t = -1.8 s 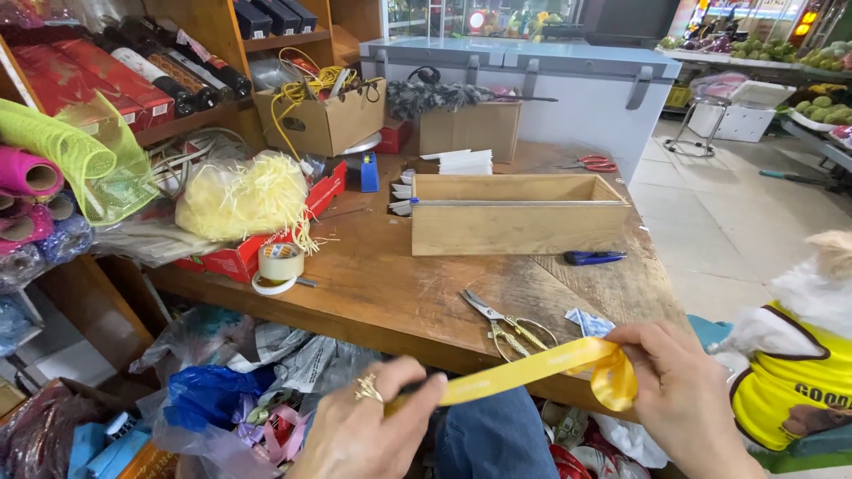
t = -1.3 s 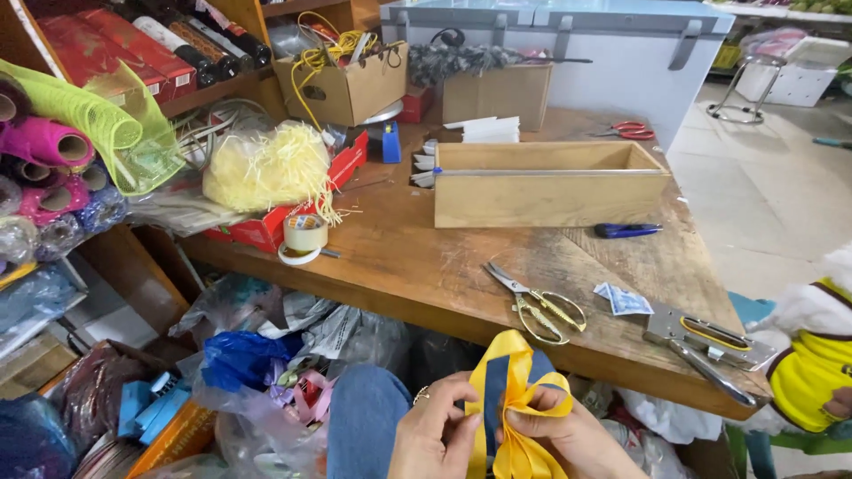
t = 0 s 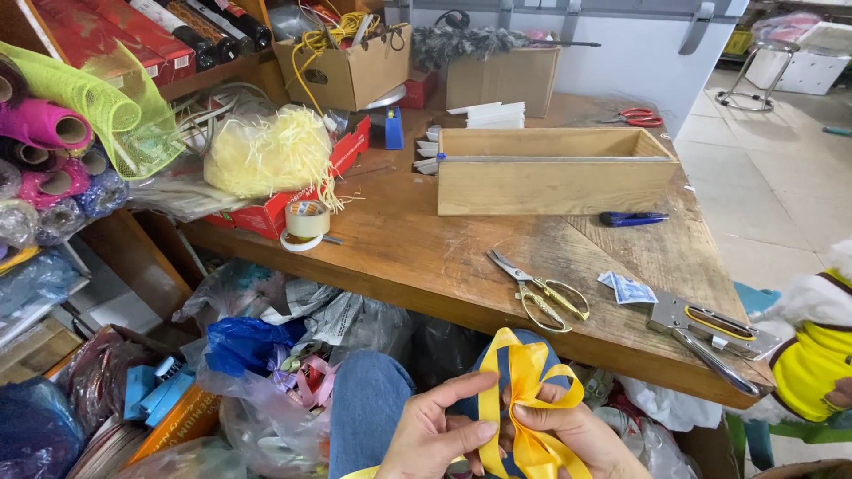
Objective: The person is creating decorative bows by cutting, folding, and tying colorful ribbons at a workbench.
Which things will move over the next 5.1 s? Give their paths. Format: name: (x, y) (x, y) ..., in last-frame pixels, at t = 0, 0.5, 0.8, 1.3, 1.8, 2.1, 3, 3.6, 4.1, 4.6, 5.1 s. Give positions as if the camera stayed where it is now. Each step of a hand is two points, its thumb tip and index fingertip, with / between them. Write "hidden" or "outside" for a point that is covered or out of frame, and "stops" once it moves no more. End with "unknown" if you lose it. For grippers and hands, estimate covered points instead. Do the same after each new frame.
yellow satin ribbon bow: (524, 406) (521, 406) (520, 407) (512, 405) (510, 408) (510, 407) (733, 304) (565, 288) (550, 457) (578, 412) (558, 417)
left hand: (495, 430)/(498, 379) (501, 436)/(501, 380) (502, 434)/(500, 379) (494, 434)/(489, 365) (470, 411)/(459, 342) (486, 396)/(490, 383) (475, 439)/(485, 428) (487, 190)/(502, 171) (528, 410)/(533, 421) (574, 403)/(586, 393) (458, 415)/(456, 400)
right hand: (511, 412)/(503, 404) (503, 407)/(488, 402) (500, 408)/(492, 398) (499, 408)/(498, 384) (505, 413)/(506, 397) (502, 410)/(498, 387) (718, 285)/(734, 275) (605, 454)/(616, 455) unknown

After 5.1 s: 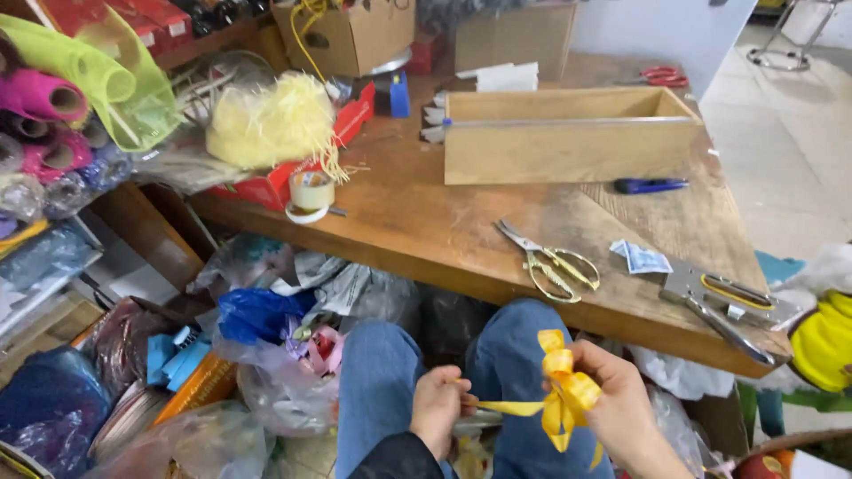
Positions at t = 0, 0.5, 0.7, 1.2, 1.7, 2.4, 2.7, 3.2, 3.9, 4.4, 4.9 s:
yellow satin ribbon bow: (562, 389) (545, 395) (548, 386) (541, 400) (543, 408) (561, 397) (546, 403) (538, 402) (529, 401) (526, 385) (511, 385)
left hand: (462, 385)/(461, 371) (455, 417)/(462, 393) (469, 422)/(477, 404) (463, 411)/(460, 402) (474, 392)/(477, 384) (490, 401)/(493, 392) (495, 378)/(507, 367) (505, 405)/(513, 366) (506, 407)/(514, 366) (498, 391)/(491, 356) (524, 391)/(495, 380)
right hand: (549, 375)/(553, 374) (531, 386)/(532, 377) (531, 374)/(533, 366) (523, 391)/(521, 379) (527, 401)/(523, 384) (542, 389)/(539, 376) (529, 394)/(525, 385) (526, 399)/(514, 386) (517, 398)/(509, 381) (520, 383)/(521, 367) (504, 388)/(519, 364)

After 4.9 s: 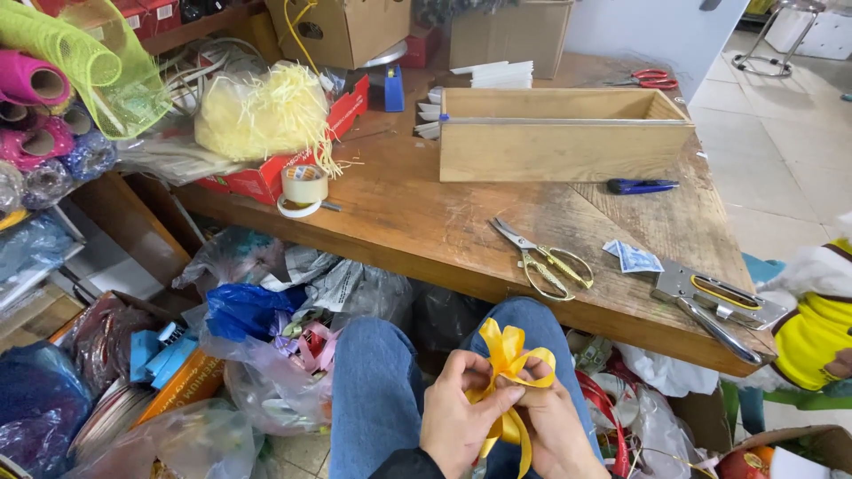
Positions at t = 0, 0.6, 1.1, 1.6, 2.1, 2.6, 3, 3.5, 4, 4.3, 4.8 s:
yellow satin ribbon bow: (506, 379) (506, 379) (506, 376) (486, 392) (472, 399) (486, 378) (500, 370) (448, 362) (452, 366) (460, 367) (442, 360)
gold-handled scissors: (541, 257) (541, 257) (541, 257) (541, 257) (541, 257) (541, 257) (541, 257) (533, 258) (660, 432) (613, 445) (604, 312)
gold twist tie: hidden hidden hidden (714, 456) (669, 453) (638, 440) (603, 426) (538, 399) (518, 403) (514, 386) (508, 360)
left hand: (520, 386)/(491, 374) (506, 389)/(498, 384) (497, 385)/(497, 391) (481, 400)/(481, 397) (480, 402)/(483, 394) (494, 383)/(505, 372) (508, 377)/(520, 367) (453, 362)/(469, 349) (455, 361)/(470, 347) (462, 364)/(476, 354) (446, 361)/(457, 355)
right hand: (499, 382)/(513, 359) (507, 387)/(528, 365) (502, 384)/(524, 366) (502, 392)/(513, 373) (701, 468)/(712, 464) (614, 385)/(630, 373) (522, 385)/(542, 369) (544, 292)/(566, 278) outside/(691, 428) outside/(650, 445) (608, 333)/(633, 323)

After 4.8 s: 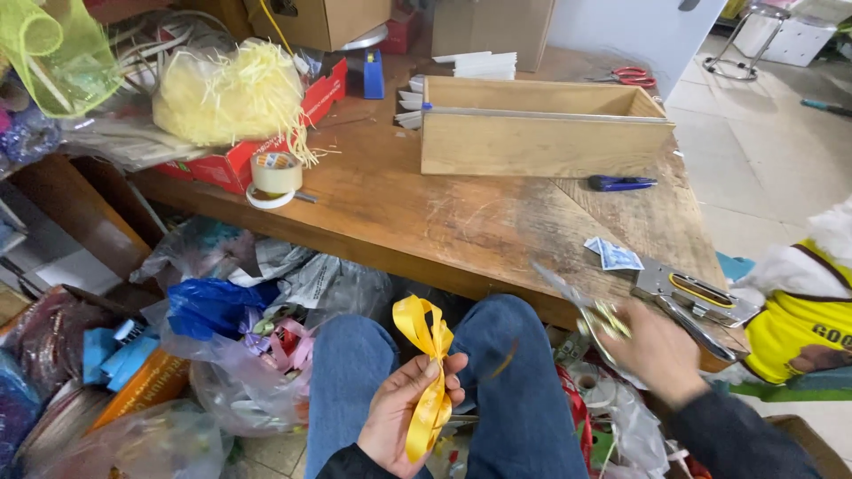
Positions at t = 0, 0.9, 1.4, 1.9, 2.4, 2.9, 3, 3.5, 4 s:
yellow satin ribbon bow: (429, 362) (412, 375) (420, 378) (429, 380) (445, 368) (447, 372) stops
gold-handled scissors: (590, 310) (557, 276) stops
gold twist tie: (501, 365) (473, 407) (471, 360) (452, 369) (459, 378) (462, 373) (462, 371) (467, 379) (477, 367)
left hand: (433, 363)/(444, 357) (416, 368)/(418, 364) (428, 372)/(432, 373) (437, 376)/(440, 374) (441, 381)/(438, 384) (448, 382)/(445, 384) (448, 384)/(443, 387) (448, 383)/(446, 383) (451, 395)/(470, 368)
right hand: (594, 332)/(617, 321) (514, 384)/(506, 385) (487, 362)/(472, 354) (467, 369)/(454, 367) (460, 386)/(450, 369) (462, 394)/(457, 368) (461, 393)/(456, 365) (463, 386)/(455, 383) (473, 378)/(467, 382)

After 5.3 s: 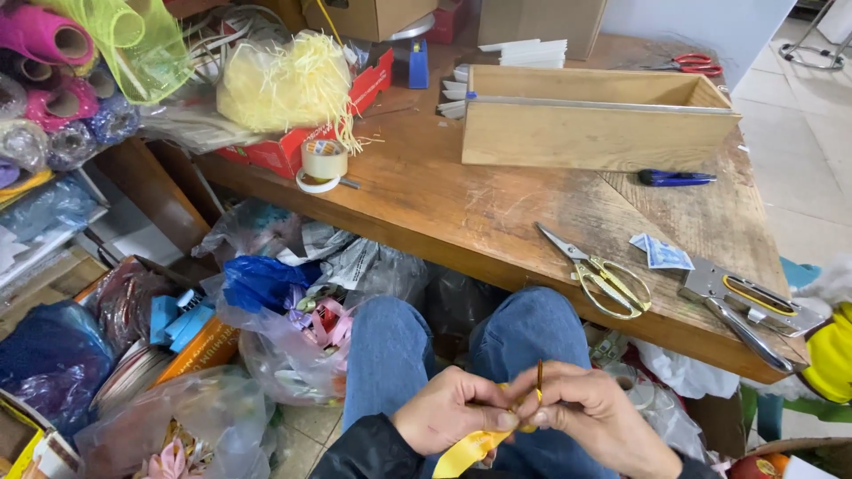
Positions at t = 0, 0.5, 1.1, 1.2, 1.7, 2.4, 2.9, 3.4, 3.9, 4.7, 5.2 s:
yellow satin ribbon bow: (486, 439) (495, 435) (504, 362) (484, 361) (501, 368) (504, 375) (502, 382) (488, 374) (478, 371) (460, 344) (438, 343)
gold twist tie: (539, 383) (541, 382) (525, 360) (523, 357) hidden hidden hidden (541, 426) (495, 396) (474, 311) (463, 337)
left hand: (514, 421)/(525, 419) (524, 429)/(529, 423) (508, 397)/(516, 381) (495, 377)/(506, 360) (501, 391)/(518, 360) (500, 396)/(516, 365) (502, 410)/(514, 372) (460, 357)/(497, 369) (489, 375)/(490, 367) (453, 338)/(459, 328) (428, 337)/(439, 335)
right hand: (529, 415)/(521, 418) (533, 409)/(528, 419) (527, 373)/(527, 379) (541, 368)/(543, 354) (516, 386)/(518, 387) (513, 392)/(516, 394) (512, 401)/(510, 399) (516, 383)/(514, 379) (499, 403)/(495, 386) (489, 404)/(484, 360) (575, 343)/(568, 349)

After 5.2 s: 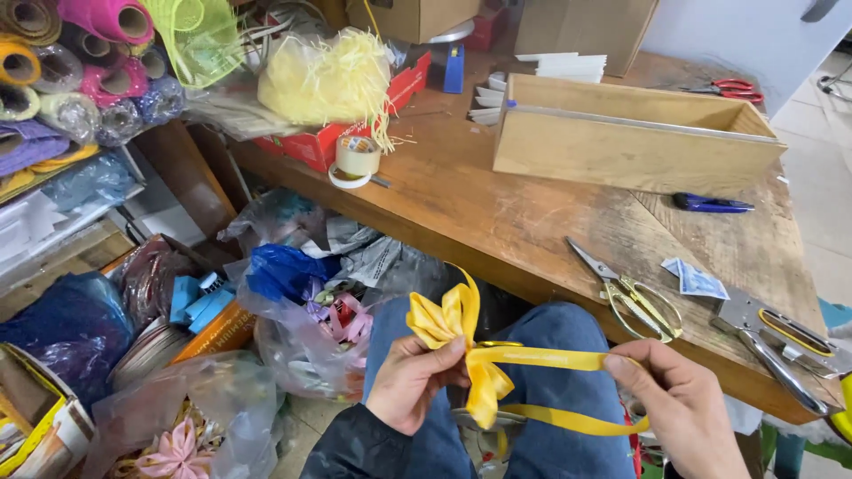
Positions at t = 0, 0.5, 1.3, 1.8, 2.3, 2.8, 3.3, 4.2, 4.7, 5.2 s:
yellow satin ribbon bow: (469, 346) (460, 334) (466, 333) (494, 358) (518, 377) (510, 367) (517, 367) (522, 388) (529, 389) (530, 370)
gold twist tie: (495, 343) (479, 301) (485, 292) (533, 320) hidden hidden hidden hidden hidden hidden
left hand: (461, 339)/(471, 339) (460, 331)/(458, 323) (458, 330)/(458, 316) (493, 353)/(490, 354) (507, 368)/(501, 359) (507, 375)/(503, 360) (500, 376)/(509, 373) (521, 416)/(521, 408) (524, 423)/(499, 424) (508, 365)/(510, 369)
right hand: (609, 360)/(601, 365) outside/(506, 462) (523, 370)/(523, 344) (522, 373)/(525, 364) (536, 359)/(526, 357) (522, 376)/(518, 346) (531, 371)/(518, 362) (512, 396)/(500, 380) (526, 393)/(515, 383) (527, 377)/(524, 377)

